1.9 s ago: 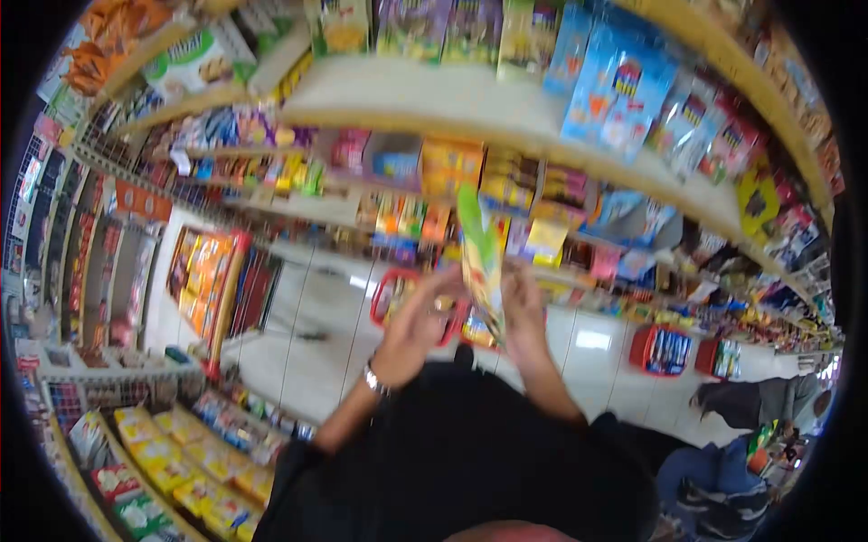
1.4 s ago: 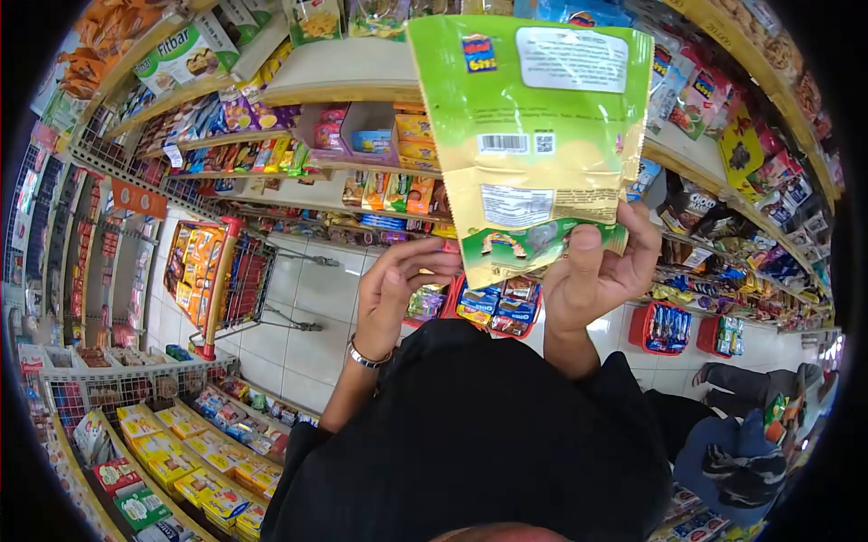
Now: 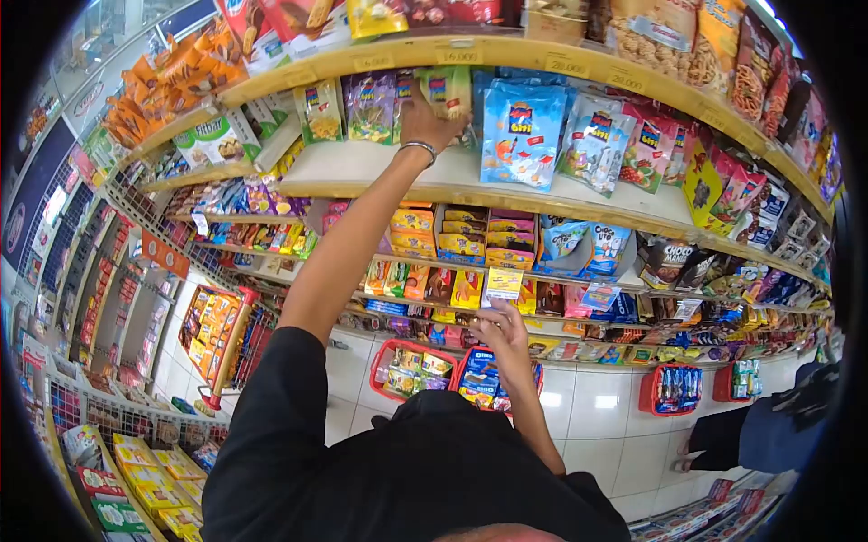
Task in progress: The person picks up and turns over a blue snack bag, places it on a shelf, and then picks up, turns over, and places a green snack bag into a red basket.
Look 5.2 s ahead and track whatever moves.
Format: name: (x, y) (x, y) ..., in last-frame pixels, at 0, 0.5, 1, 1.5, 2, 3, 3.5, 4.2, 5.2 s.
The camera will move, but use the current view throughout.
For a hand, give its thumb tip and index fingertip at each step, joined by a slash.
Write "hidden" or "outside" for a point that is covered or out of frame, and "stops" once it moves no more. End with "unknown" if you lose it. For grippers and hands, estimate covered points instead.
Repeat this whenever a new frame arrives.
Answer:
yellow and green snack pouch: hidden hidden hidden hidden hidden hidden (397, 370) (339, 358) (336, 401)
left hand: (472, 120)/(417, 79) (462, 143)/(448, 107) (472, 145)/(450, 103) (289, 329)/(286, 320) (235, 369)/(228, 362) (198, 388)/(194, 382) (225, 371)/(220, 369) (318, 370)/(327, 365) (337, 381)/(349, 374)
right hand: (487, 323)/(493, 304) (522, 344)/(531, 329) (519, 354)/(529, 339) (477, 398)/(485, 379) (400, 362)/(402, 350) (395, 377)/(396, 368) (391, 374)/(393, 372) (347, 377)/(348, 363) (325, 420)/(347, 411)

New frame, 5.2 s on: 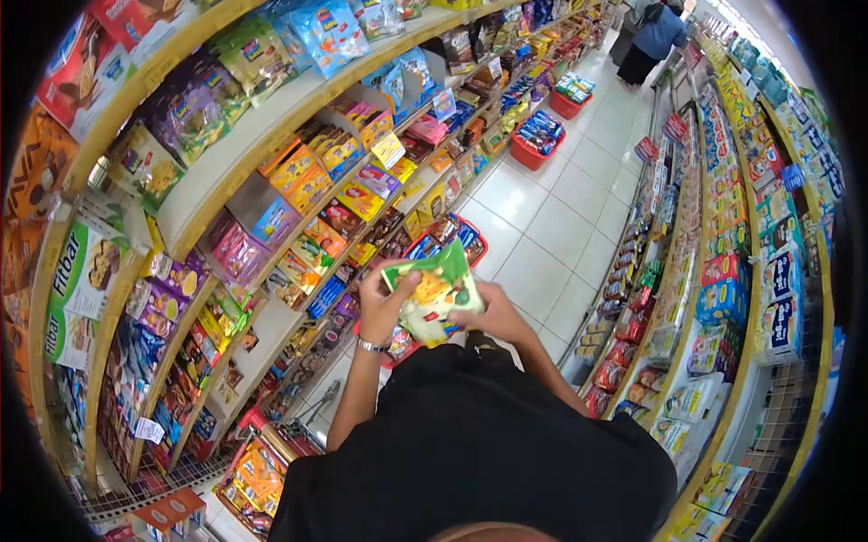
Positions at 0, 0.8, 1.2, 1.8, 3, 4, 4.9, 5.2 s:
yellow and green snack pouch: (434, 294) (436, 314) (474, 280) (441, 261) (555, 238) (358, 288) (392, 312) (386, 307)
left hand: (415, 274)/(411, 266) (418, 299)/(412, 280) (453, 313)/(449, 286) (428, 299)/(420, 275) (455, 308)/(454, 285) (374, 316)/(366, 300) (370, 320)/(352, 309) (359, 334)/(343, 318)
right hand: (451, 316)/(447, 293) (450, 311)/(447, 295) (480, 286)/(481, 266) (447, 311)/(448, 275) (553, 271)/(551, 242) (397, 303)/(397, 292) (418, 318)/(409, 286) (404, 318)/(400, 294)

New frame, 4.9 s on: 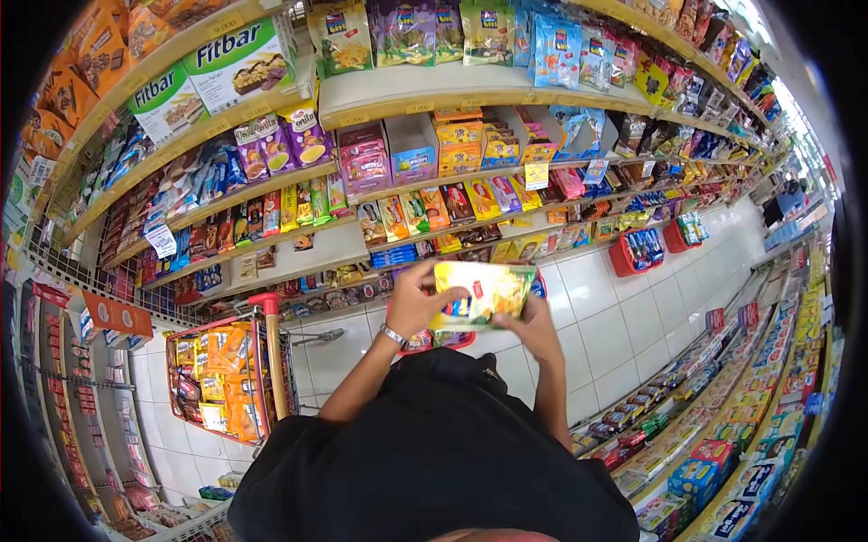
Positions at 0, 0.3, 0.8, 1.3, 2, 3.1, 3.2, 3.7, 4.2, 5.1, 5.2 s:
yellow and green snack pouch: (481, 297) (478, 290) (411, 270) (432, 294) (462, 281) (434, 65) (409, 41) (351, 37) (350, 42) stops
left hand: (463, 289)/(451, 272) (445, 295)/(438, 273) (390, 242)/(383, 233) (433, 265)/(428, 256) (462, 279)/(456, 241) (474, 84)/(414, 44) (444, 59)/(392, 21) (376, 43)/(328, 21) (369, 57)/(336, 27) (362, 234)/(352, 238) (316, 304)/(301, 308)
right hand: (497, 316)/(505, 287) (484, 310)/(491, 289) (440, 337)/(437, 334) (460, 271)/(464, 267) (485, 278)/(489, 277) (579, 185)/(578, 165) (582, 192)/(581, 175) (613, 234)/(610, 233) (614, 251)/(612, 248) (550, 376)/(546, 372) (542, 364)/(540, 364)

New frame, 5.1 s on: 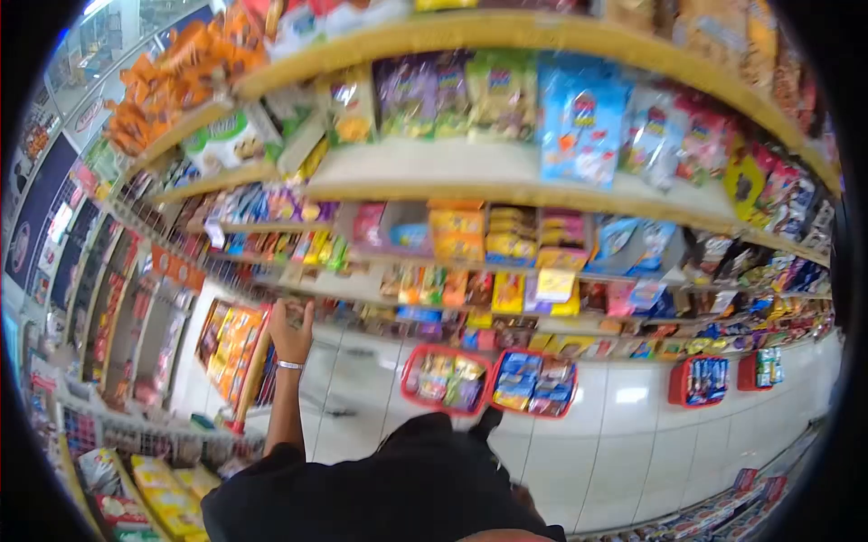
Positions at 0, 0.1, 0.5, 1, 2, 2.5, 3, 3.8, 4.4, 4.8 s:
purple snack pouch: hidden hidden (458, 393) (458, 393) (458, 393) (458, 393) (458, 393) (458, 389) (417, 418) (400, 261)
left hand: (300, 303)/(291, 303) (273, 336)/(261, 334) (263, 379)/(249, 371) (258, 381)/(252, 377) (260, 380)/(255, 377) (264, 383)/(260, 385) (244, 395)/(242, 393) (233, 398)/(228, 393) (260, 387)/(257, 386) (259, 384)/(256, 383)
right hand: (512, 486)/(512, 480) (510, 471)/(509, 470) (495, 447)/(497, 445) (477, 507)/(479, 506) (446, 515)/(449, 510) (456, 506)/(459, 504) (466, 413)/(466, 413) (468, 392)/(473, 393) (433, 420)/(437, 415) (389, 274)/(408, 259)

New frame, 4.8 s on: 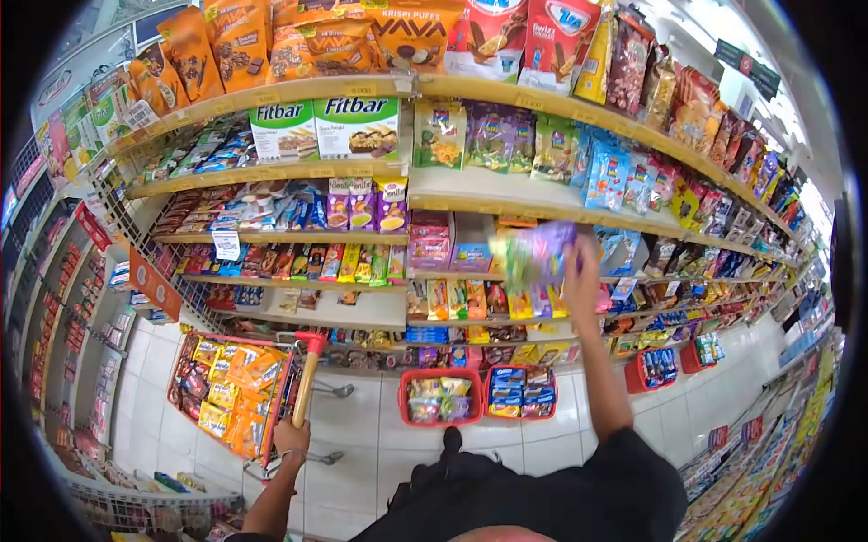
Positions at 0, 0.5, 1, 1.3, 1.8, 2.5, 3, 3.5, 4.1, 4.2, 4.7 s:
purple snack pouch: (534, 253) (495, 139) (487, 147) (489, 142) (484, 141) (499, 143) stops
light green snack pouch: hidden hidden hidden hidden hidden hidden hidden hidden (440, 392) (431, 391) (413, 382)
left hand: (305, 422)/(296, 422) (301, 416)/(291, 417) (301, 413)/(290, 418) (302, 413)/(290, 418) (301, 413)/(289, 417) (301, 414)/(289, 418) (300, 419)/(292, 419) (279, 439)/(279, 438) (297, 423)/(285, 418) (298, 420)/(287, 418) (322, 403)/(305, 393)
right hand: (562, 253)/(564, 245) (506, 109)/(506, 97) (490, 146)/(486, 127) (496, 171)/(489, 148) (495, 172)/(487, 149) (457, 380)/(449, 374) (449, 411)/(451, 410) (437, 389)/(439, 396) (433, 388)/(436, 381) (427, 389)/(431, 386) (425, 388)/(426, 384)

